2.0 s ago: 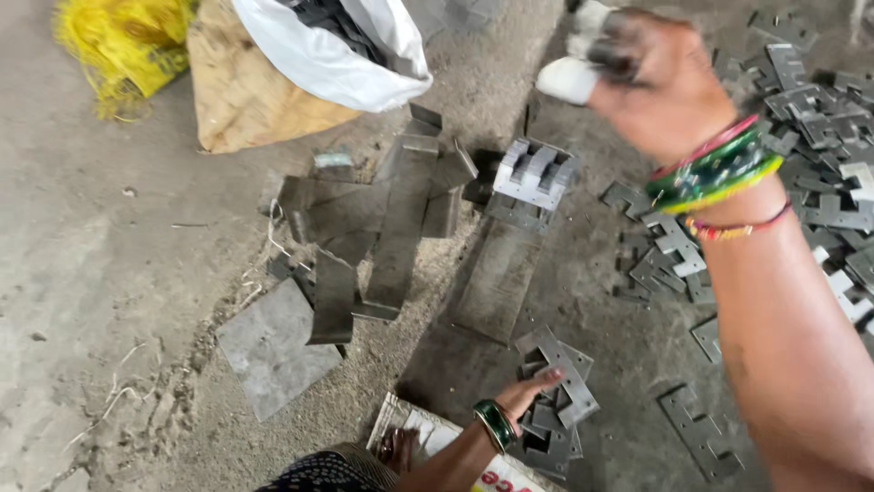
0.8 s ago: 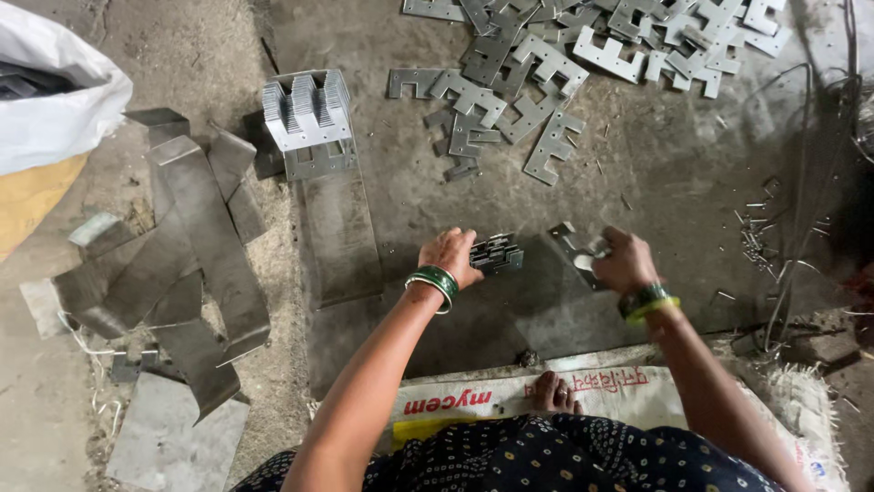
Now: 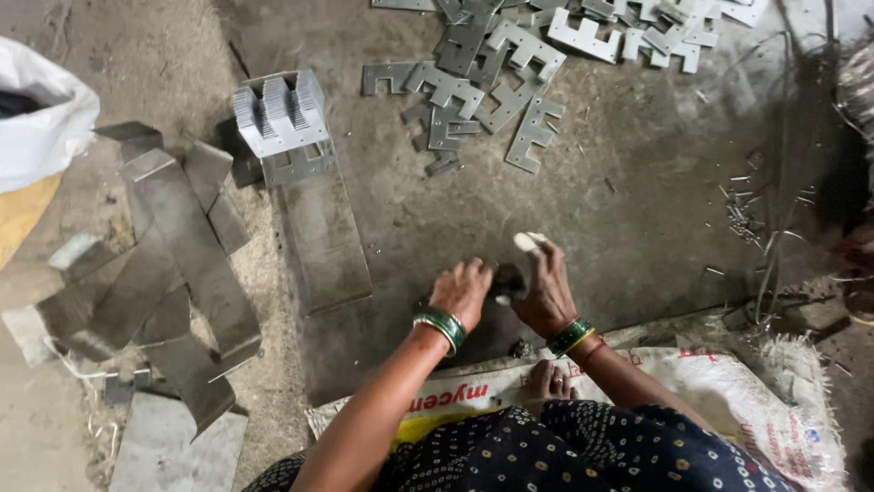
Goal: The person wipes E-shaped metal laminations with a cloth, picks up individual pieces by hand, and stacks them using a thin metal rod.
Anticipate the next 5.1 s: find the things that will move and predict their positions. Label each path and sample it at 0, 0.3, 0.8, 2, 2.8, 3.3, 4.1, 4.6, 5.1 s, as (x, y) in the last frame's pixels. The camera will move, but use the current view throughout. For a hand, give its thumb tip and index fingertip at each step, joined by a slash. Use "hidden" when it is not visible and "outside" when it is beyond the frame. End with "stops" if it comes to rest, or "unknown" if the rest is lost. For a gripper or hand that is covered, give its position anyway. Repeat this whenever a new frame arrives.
bundle of E-shaped laminations: (505, 280) (479, 287) (500, 278) (548, 298) (326, 195) (325, 195) (292, 136) hidden hidden
thin bent metal rod: (784, 178) (784, 178) (784, 178) hidden hidden hidden hidden (787, 161) outside
left hand: (477, 289)/(489, 263) (468, 299)/(462, 265) (450, 244)/(466, 237) (523, 304)/(528, 284) (323, 218)/(316, 170) (319, 225)/(320, 169) (311, 176)/(295, 122) (386, 307)/(372, 247) (376, 307)/(367, 262)
right hand: (502, 296)/(521, 243) (504, 305)/(500, 270) (511, 304)/(538, 253) (544, 315)/(556, 268) (584, 309)/(604, 274) (580, 305)/(599, 274) (693, 248)/(718, 229) (776, 256)/(812, 256) (736, 102)/(765, 78)

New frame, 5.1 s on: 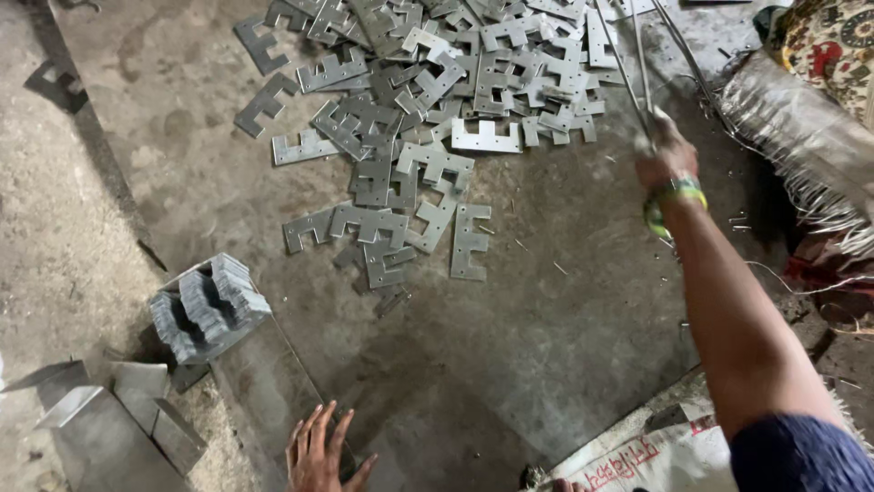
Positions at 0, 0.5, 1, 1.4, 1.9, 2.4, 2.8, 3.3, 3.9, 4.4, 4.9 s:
thin bent metal rod: (631, 61) (534, 177) (513, 81) (456, 61) (545, 222) (336, 150) (452, 224) (415, 237) (526, 297) (555, 258) (544, 242)
left hand: (372, 452)/(349, 407) (372, 451)/(349, 406) (373, 448)/(353, 397) (376, 450)/(355, 402) (379, 446)/(356, 399) (384, 445)/(358, 402) (387, 438)/(362, 396) (389, 430)/(363, 389) (396, 445)/(369, 405) (381, 439)/(351, 436) (381, 445)/(360, 452)
right hand: (644, 145)/(660, 117) (543, 293)/(560, 248) (518, 177)/(531, 137) (462, 162)/(466, 126) (575, 328)/(586, 284) (430, 224)/(420, 195) (555, 287)/(543, 264) (529, 290)/(513, 262) (638, 332)/(616, 313) (628, 307)/(623, 273) (631, 358)/(627, 322)

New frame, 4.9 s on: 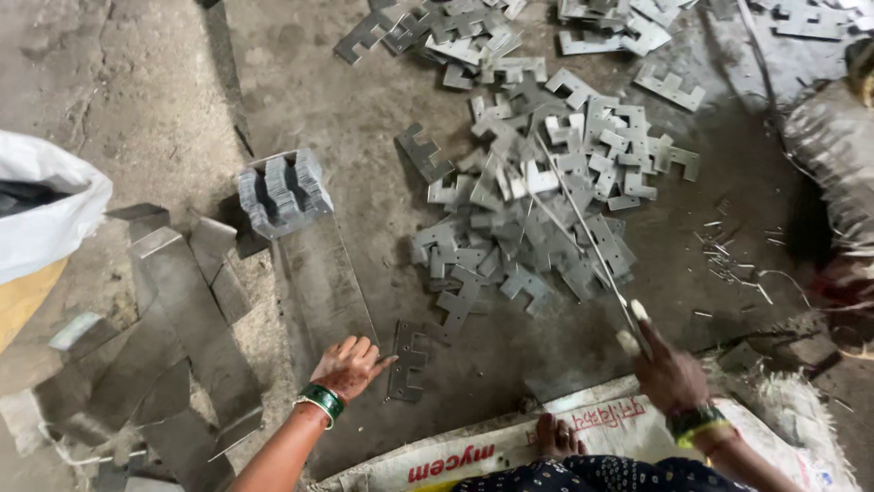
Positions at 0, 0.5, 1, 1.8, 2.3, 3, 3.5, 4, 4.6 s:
thin bent metal rod: (580, 225) (682, 188) (734, 219) (745, 228) stops
bundle of E-shaped laminations: hidden hidden hidden hidden (466, 222) (517, 274) (503, 391) (462, 350) (471, 340)
left hand: (388, 362)/(367, 362) (397, 360)/(376, 353) (498, 288)/(480, 282) (491, 192)/(518, 174) (468, 225)/(445, 214) (502, 276)/(504, 272) (507, 367)/(514, 359) (478, 334)/(477, 329) (444, 312)/(473, 310)
right hand: (634, 350)/(639, 317) (664, 307)/(691, 283) (699, 347)/(735, 330) (606, 305)/(632, 271) (619, 295)/(622, 275) (578, 295)/(604, 259) (550, 320)/(537, 292) (561, 234)/(537, 219) (508, 246)/(484, 228)

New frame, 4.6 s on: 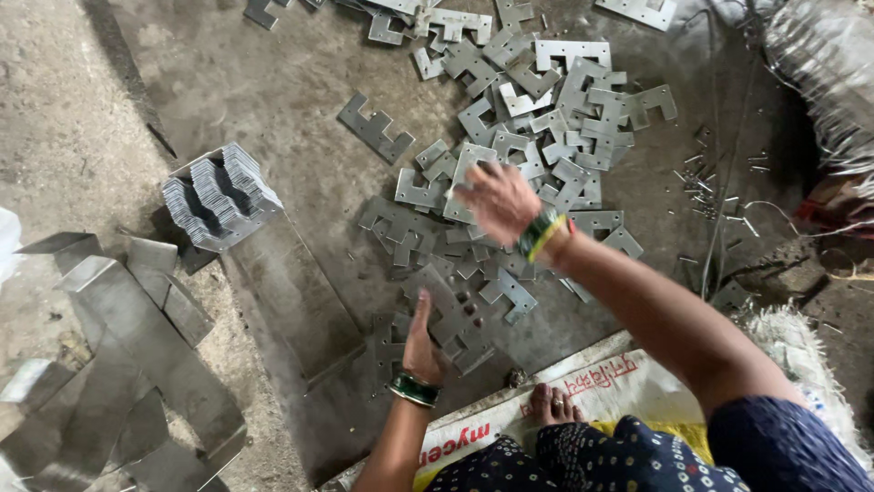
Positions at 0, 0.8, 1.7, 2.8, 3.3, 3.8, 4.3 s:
bundle of E-shaped laminations: (455, 317) (451, 330) (425, 324) (432, 341) (425, 334) (419, 332) (409, 327)
left hand: (421, 294)/(453, 285) (448, 308)/(450, 296) (408, 301)/(422, 299) (394, 313)/(414, 303) (381, 305)/(418, 299) (395, 314)/(417, 308) (382, 306)/(412, 297)
right hand: (480, 212)/(452, 196) (468, 194)/(476, 159) (492, 209)/(510, 174) (450, 210)/(474, 162) (465, 286)/(428, 263) (444, 239)/(436, 210) (527, 210)/(488, 201)

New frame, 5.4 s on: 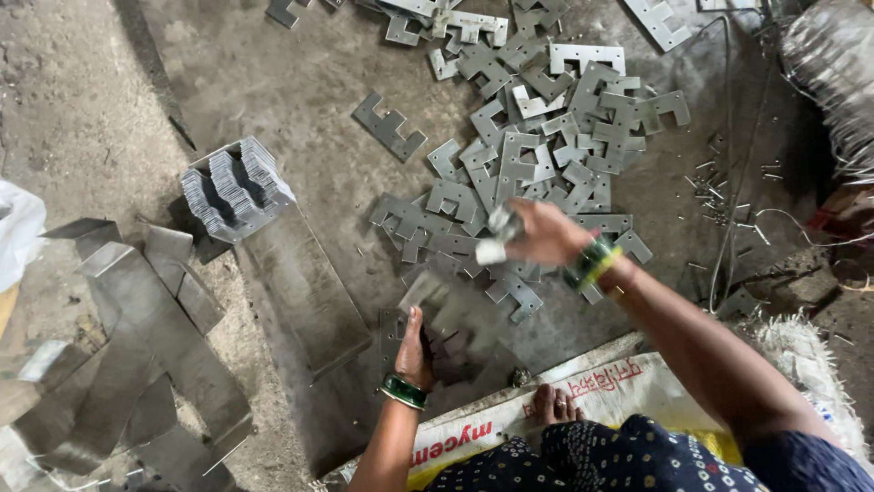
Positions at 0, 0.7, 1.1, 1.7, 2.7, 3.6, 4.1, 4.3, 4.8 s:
bundle of E-shaped laminations: (453, 342) (451, 344) (452, 352) (447, 330) (439, 348) (433, 342) (437, 345) (450, 352) (447, 336)
left hand: (409, 309)/(435, 306) (399, 312)/(419, 313) (406, 314)/(413, 308) (424, 317)/(435, 304) (388, 319)/(417, 308) (394, 317)/(425, 306) (385, 319)/(416, 304) (392, 317)/(426, 300) (409, 314)/(448, 304)
right hand: (498, 242)/(503, 209) (486, 244)/(474, 222) (549, 265)/(515, 234) (511, 277)/(526, 242) (491, 207)/(501, 183) (519, 254)/(523, 228) (502, 287)/(505, 256) (495, 306)/(496, 288) (586, 221)/(586, 204)

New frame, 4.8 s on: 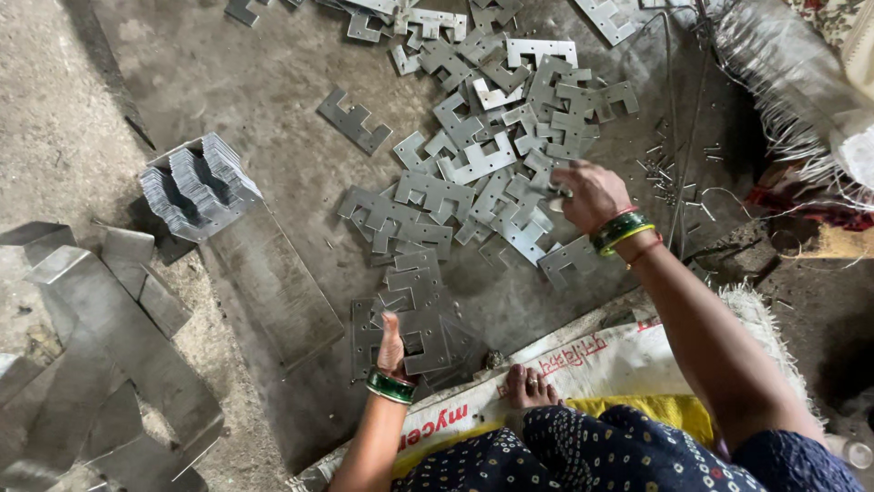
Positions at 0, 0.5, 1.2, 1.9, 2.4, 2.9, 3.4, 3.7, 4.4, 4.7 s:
bundle of E-shaped laminations: (423, 328) (428, 338) (431, 336) (411, 350) (419, 349) (347, 307) (332, 320) (312, 320) (298, 277) (309, 282)
left hand: (384, 308)/(423, 298) (395, 314)/(427, 306) (403, 309)/(431, 307) (381, 319)/(413, 314) (395, 311)/(424, 302) (331, 291)/(347, 277) (345, 327)/(315, 293) (235, 327)/(272, 310) (217, 269)/(224, 264) (223, 289)/(237, 285)
right hand: (550, 208)/(549, 192) (579, 259)/(571, 238) (530, 259)/(534, 226) (524, 201)/(557, 169) (534, 237)/(537, 218) (365, 295)/(357, 227) (361, 310)/(330, 261) (352, 306)/(321, 260) (320, 288)/(300, 224) (337, 278)/(314, 223)

